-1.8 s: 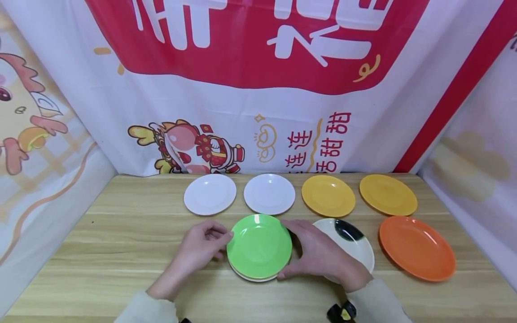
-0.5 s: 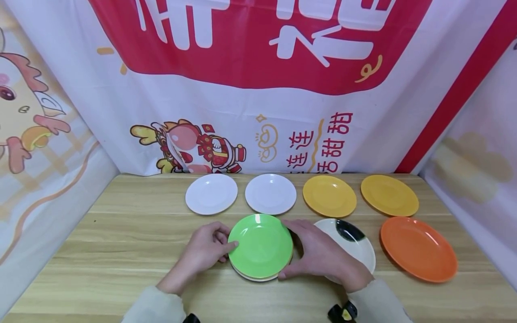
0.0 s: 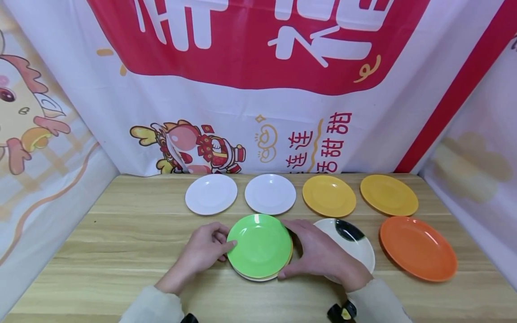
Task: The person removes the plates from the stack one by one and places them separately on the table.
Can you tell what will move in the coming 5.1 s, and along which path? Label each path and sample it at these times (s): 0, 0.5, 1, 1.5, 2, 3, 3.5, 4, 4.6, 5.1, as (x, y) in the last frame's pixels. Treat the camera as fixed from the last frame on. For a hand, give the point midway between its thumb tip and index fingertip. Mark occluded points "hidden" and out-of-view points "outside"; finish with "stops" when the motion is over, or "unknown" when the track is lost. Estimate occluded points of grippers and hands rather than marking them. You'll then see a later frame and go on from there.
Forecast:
green plate: (258, 246) (255, 245) (249, 243) (241, 240) (222, 242) (189, 250) stops
left hand: (230, 238) (227, 237) (221, 231) (211, 230) (192, 234) (160, 245) (157, 243) (159, 241) (160, 242) (148, 233)

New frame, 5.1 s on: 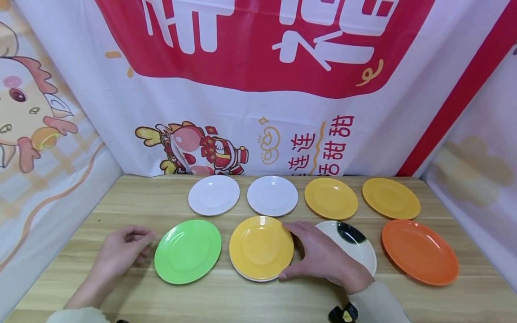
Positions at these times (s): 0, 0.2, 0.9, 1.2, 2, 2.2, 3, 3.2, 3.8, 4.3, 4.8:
left hand: (151, 232) (160, 224) (221, 234) (227, 237) (232, 240) (234, 240) (234, 239) (233, 238) (232, 235) stops

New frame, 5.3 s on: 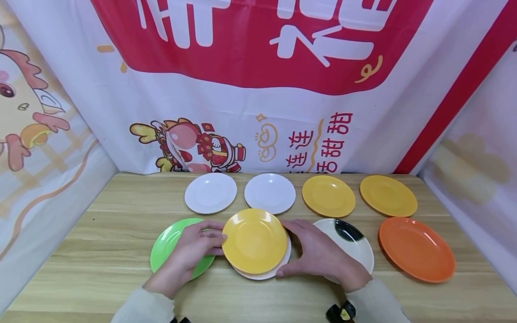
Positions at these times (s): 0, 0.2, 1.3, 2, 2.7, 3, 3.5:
yellow plate: (254, 240) (251, 238) (222, 221) (181, 211) (153, 212) (150, 213) (145, 215)
left hand: (224, 232) (219, 231) (189, 221) (153, 218) (128, 222) (123, 223) (118, 225)

